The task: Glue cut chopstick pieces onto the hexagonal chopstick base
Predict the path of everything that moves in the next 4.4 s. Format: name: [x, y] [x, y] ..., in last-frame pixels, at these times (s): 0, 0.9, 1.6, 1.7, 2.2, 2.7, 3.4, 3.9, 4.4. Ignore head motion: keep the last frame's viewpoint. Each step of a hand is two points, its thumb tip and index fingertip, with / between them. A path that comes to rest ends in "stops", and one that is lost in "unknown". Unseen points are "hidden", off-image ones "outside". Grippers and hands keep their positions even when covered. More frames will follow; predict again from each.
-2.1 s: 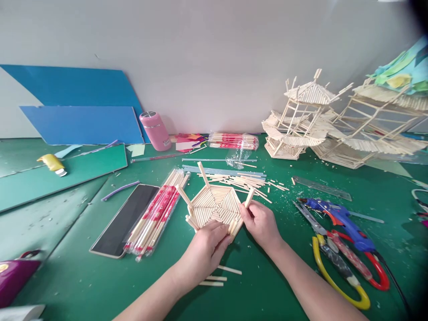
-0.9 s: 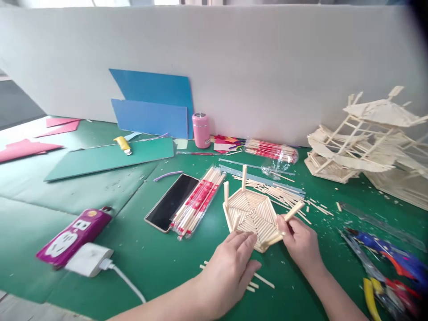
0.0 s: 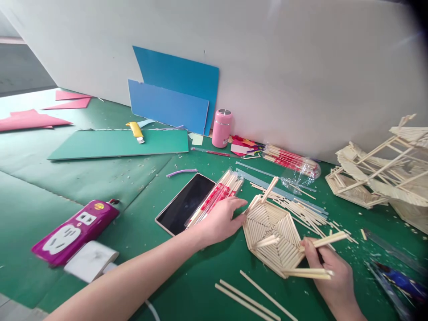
hexagonal chopstick base: [274, 235] [273, 251] [271, 249] [271, 249] [275, 246] [276, 246] [277, 247] [274, 246] [273, 246]
left hand: [247, 216]/[252, 209] [240, 226]/[247, 225] [256, 216]/[255, 224] [256, 216]/[257, 223] [261, 214]/[260, 221] [262, 214]/[259, 222] [257, 214]/[258, 214] [244, 257]/[241, 242] [266, 294]/[258, 283]
right hand: [305, 245]/[302, 244] [306, 248]/[302, 248] [306, 247]/[301, 249] [305, 245]/[301, 248] [308, 241]/[301, 247] [307, 241]/[302, 246] [309, 240]/[304, 249] [303, 242]/[298, 236] [300, 242]/[296, 230]

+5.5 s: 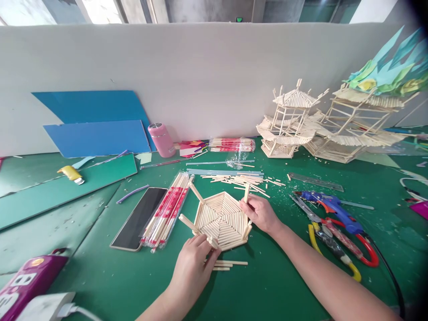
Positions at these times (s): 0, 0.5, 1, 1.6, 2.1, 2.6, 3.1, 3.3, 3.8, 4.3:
hexagonal chopstick base: [222, 218] [221, 218] [221, 218] [221, 219] [223, 219] [229, 212] [228, 211] [228, 210] [223, 209] [225, 212]
left hand: [218, 248]/[221, 251] [218, 248]/[221, 252] [219, 248]/[221, 252] [216, 252]/[218, 255] [212, 255]/[214, 244] [215, 229]/[216, 233] [215, 229]/[216, 234] [214, 229]/[216, 233] [202, 219]/[208, 217] [182, 201]/[187, 192]

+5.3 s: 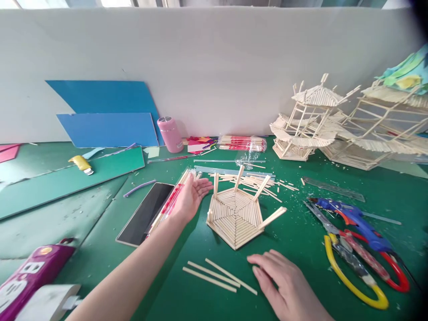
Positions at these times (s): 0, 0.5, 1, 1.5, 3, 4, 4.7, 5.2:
hexagonal chopstick base: [235, 214] [235, 214] [235, 214] [235, 214] [224, 214] stops
cut chopstick piece: [231, 276] [231, 276] [232, 280] [241, 274] [204, 218] stops
cut chopstick piece: [214, 274] [214, 274] [230, 284] [233, 277] [205, 225] stops
cut chopstick piece: [209, 279] [209, 279] [212, 274] [203, 263] [198, 239] stops
left hand: [192, 173]/[210, 180] [208, 287]/[222, 267] [225, 291]/[227, 290] [227, 277]/[230, 273] [208, 211]/[203, 198] [193, 219]/[197, 199] [211, 189]/[211, 198] [211, 189]/[208, 199]

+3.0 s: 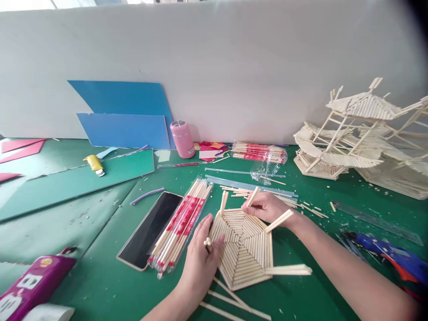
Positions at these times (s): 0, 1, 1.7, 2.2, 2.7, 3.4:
left hand: [221, 235]/[214, 217] [203, 245]/[208, 220] [225, 207]/[224, 218] [225, 207]/[221, 219] [224, 207]/[217, 221] [223, 209]/[221, 222]
right hand: [245, 210]/[244, 216] [243, 208]/[245, 214] [244, 206]/[245, 214] [244, 205]/[245, 213] [245, 206]/[245, 214] [267, 191]/[258, 183]

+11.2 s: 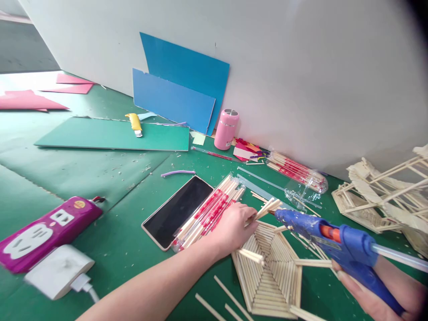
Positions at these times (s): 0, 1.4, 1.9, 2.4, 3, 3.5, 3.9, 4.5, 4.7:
cut chopstick piece: [265, 208] [262, 209] [260, 205] [263, 206] [269, 210] stops
left hand: [255, 223]/[254, 230] [255, 222]/[251, 230] [260, 220]/[258, 224] [269, 221]/[269, 212] [267, 199]/[279, 206] [275, 202]/[282, 213] [277, 207]/[283, 213] [280, 205]/[287, 203] [281, 206]/[287, 206]

